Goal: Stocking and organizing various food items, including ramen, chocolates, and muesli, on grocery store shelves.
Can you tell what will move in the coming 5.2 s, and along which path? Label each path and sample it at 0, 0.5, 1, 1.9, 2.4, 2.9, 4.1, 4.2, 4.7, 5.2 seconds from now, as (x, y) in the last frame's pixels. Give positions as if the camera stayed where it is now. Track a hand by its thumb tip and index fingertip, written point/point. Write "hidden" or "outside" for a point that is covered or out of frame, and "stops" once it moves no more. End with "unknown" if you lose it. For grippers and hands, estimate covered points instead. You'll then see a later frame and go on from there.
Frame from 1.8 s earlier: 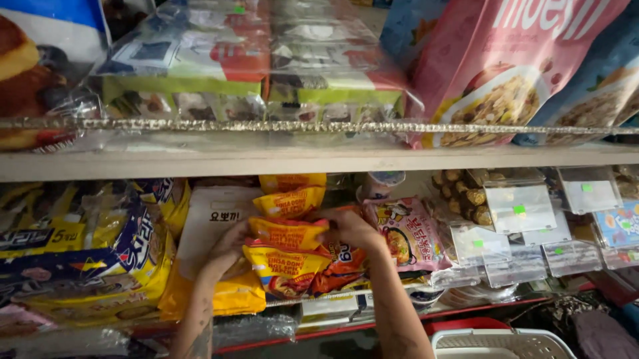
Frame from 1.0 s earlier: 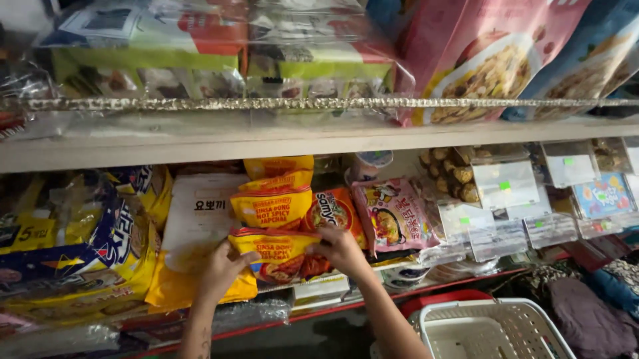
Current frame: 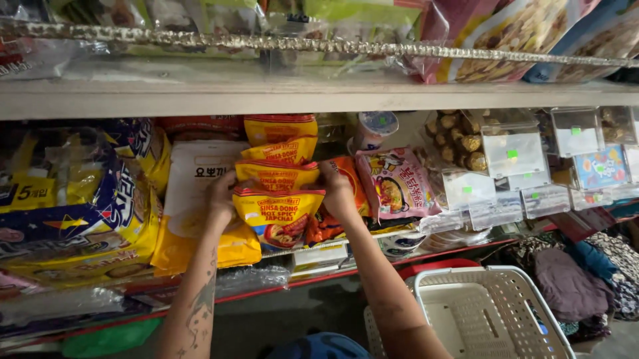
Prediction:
white seafood noodle cup: (375, 129) (375, 129) (375, 129) (384, 125) (378, 135) (355, 126) (190, 157) (192, 163) (189, 162) (165, 169)
white seafood noodle cup: hidden hidden hidden hidden hidden (392, 147) (227, 136) (201, 142) (184, 139) (205, 133)
left hand: (250, 182)/(249, 177) (245, 184)/(245, 176) (366, 206)/(370, 181) (373, 190)/(360, 183) (378, 164)/(359, 130) (376, 123)/(357, 108) (217, 168)/(179, 142) (221, 171)/(179, 143) (214, 168)/(168, 142) (192, 174)/(128, 159)
right hand: (312, 183)/(310, 168) (313, 185)/(317, 167) (377, 181)/(385, 160) (373, 133)/(396, 102) (372, 130)/(385, 105) (370, 112)/(367, 111) (247, 113)/(250, 96) (200, 121)/(199, 100) (177, 137)/(176, 90) (190, 115)/(191, 98)

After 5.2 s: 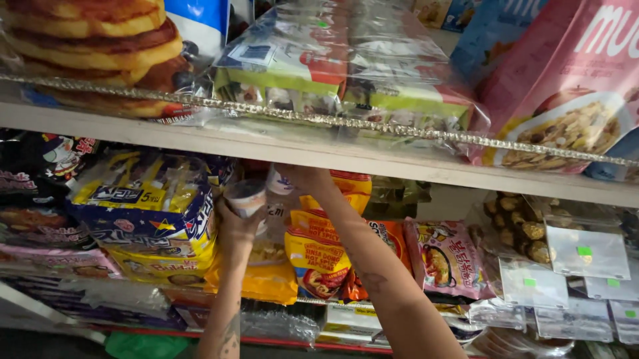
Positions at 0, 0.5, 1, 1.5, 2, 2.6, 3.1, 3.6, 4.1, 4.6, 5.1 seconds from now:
white seafood noodle cup: (247, 202) (262, 194) (286, 199) stops
white seafood noodle cup: (283, 178) (288, 192) (314, 196) stops
clear box of gold chocolates: (554, 235) (554, 235) (554, 235) (570, 234) (554, 229) (586, 240) (573, 237) (571, 234) (565, 234) (564, 232) (461, 218)
left hand: (266, 209)/(224, 190) (265, 204)/(235, 183) (385, 222)/(370, 192) (574, 216)/(551, 178) (572, 210)/(553, 183) (454, 171)/(458, 170) (430, 225)/(420, 207) (563, 192)/(551, 177) (572, 204)/(535, 176) (549, 207)/(523, 183) (437, 184)/(432, 176)
right hand: (275, 164)/(278, 151) (288, 194)/(288, 174) (514, 242)/(529, 220) (625, 234)/outside (605, 224)/(613, 208) (538, 221)/(532, 198) (426, 280)/(419, 251) (587, 211)/(588, 195) (591, 208)/(593, 199) (622, 210)/(618, 207) (516, 213)/(513, 206)

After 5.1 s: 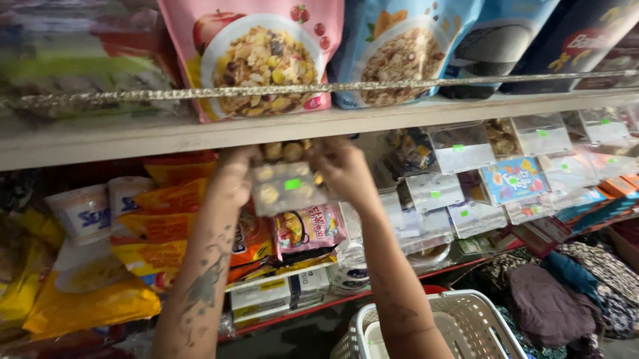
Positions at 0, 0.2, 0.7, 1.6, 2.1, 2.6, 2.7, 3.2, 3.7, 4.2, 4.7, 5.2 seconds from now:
clear box of gold chocolates: (286, 175) (256, 189) (233, 200) (225, 206) (237, 198) stops
clear plastic lid: hidden (356, 173) (356, 173) (356, 173) (356, 173) (356, 173) (356, 173) (356, 173) (356, 173) (362, 177) (368, 165) (301, 177)
left hand: (257, 147)/(253, 139) (231, 179)/(229, 142) (207, 198)/(206, 162) (192, 201)/(183, 168) (192, 194)/(177, 156) (186, 192)/(170, 155) (186, 191)/(170, 153) (198, 195)/(187, 160) (214, 181)/(207, 155) (345, 202)/(333, 177) (351, 187)/(338, 164) (288, 218)/(261, 188)
right hand: (314, 158)/(314, 151) (278, 176)/(280, 154) (256, 193)/(252, 170) (241, 184)/(238, 164) (251, 250)/(244, 237) (242, 252)/(234, 242) (247, 249)/(236, 240) (265, 222)/(265, 208) (351, 211)/(352, 192) (385, 198)/(400, 180) (388, 188)/(397, 175) (332, 217)/(336, 203)

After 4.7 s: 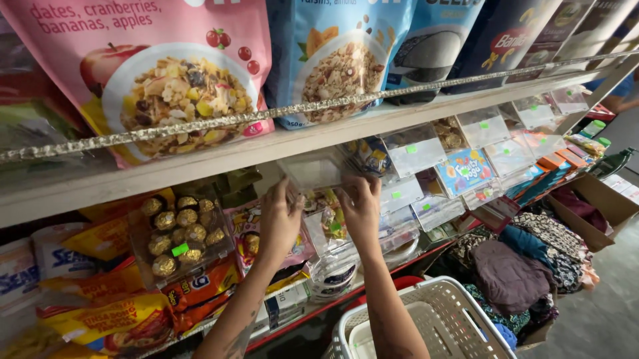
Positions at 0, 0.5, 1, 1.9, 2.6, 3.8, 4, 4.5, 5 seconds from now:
clear plastic lid: (316, 172) (248, 198) outside (9, 347) stops
left hand: (303, 197)/(285, 176) (232, 250)/(197, 222) outside (200, 267)/(193, 247) (303, 181)/(302, 180) (316, 207)/(307, 192) (315, 208)/(305, 192) (338, 239)/(343, 188) (325, 177)/(328, 172)
right hand: (338, 191)/(345, 178) (283, 236)/(284, 221) outside (306, 190)/(309, 186) (314, 209)/(317, 193) (345, 218)/(347, 210) (367, 241)/(371, 235) (362, 252)/(353, 238) (334, 202)/(334, 184)

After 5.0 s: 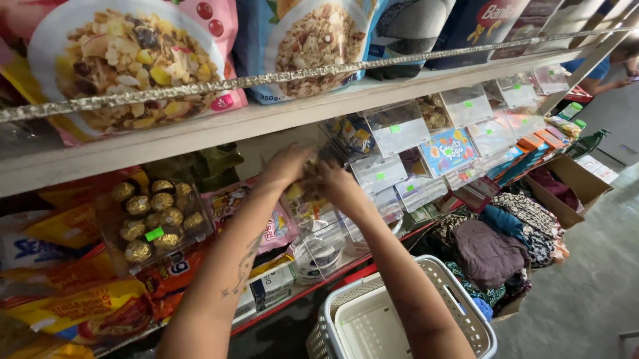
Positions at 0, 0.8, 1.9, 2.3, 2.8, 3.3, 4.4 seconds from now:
left hand: (306, 164)/(310, 159) (294, 166)/(295, 167) (288, 173)/(291, 172) (290, 170)/(289, 170) (280, 166)/(283, 156) (221, 177)/(227, 146) (136, 214)/(121, 169)
right hand: (315, 189)/(315, 171) (306, 194)/(299, 176) (305, 194)/(301, 179) (296, 185)/(292, 171) (292, 183)/(289, 163) (250, 174)/(243, 157) (154, 209)/(135, 193)

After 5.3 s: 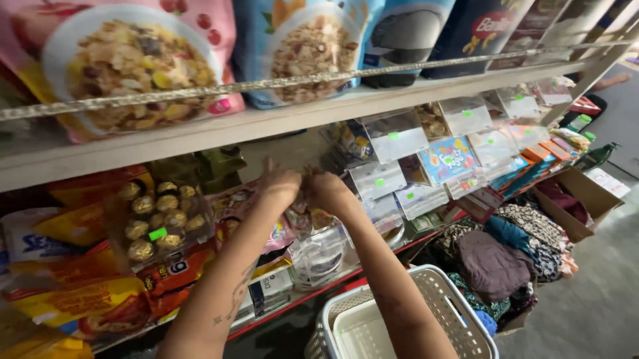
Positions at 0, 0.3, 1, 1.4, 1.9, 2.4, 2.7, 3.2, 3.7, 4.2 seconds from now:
clear bin of wrapped candies: (312, 216) (312, 208) (300, 206) stops
gold-wrapped chocolate ball: hidden hidden hidden hidden hidden (209, 168) (253, 165) (261, 165) (288, 159) hidden
gold-wrapped chocolate ball: hidden hidden hidden hidden hidden (272, 152) (276, 172) (276, 180) hidden hidden
left hand: (294, 182)/(294, 184) (300, 204)/(311, 200) (134, 193)/(131, 190) (126, 194)/(119, 175) (135, 193)/(129, 158) (215, 179)/(196, 137) (263, 176)/(249, 151) (268, 171)/(253, 143) (292, 160)/(284, 132) (293, 164)/(275, 169)
right hand: (309, 196)/(309, 191) (320, 213)/(323, 209) (180, 186)/(177, 178) (152, 205)/(141, 190) (150, 198)/(138, 171) (269, 153)/(272, 140) (273, 171)/(274, 171) (285, 164)/(283, 155) (293, 169)/(291, 150) (289, 168)/(293, 161)

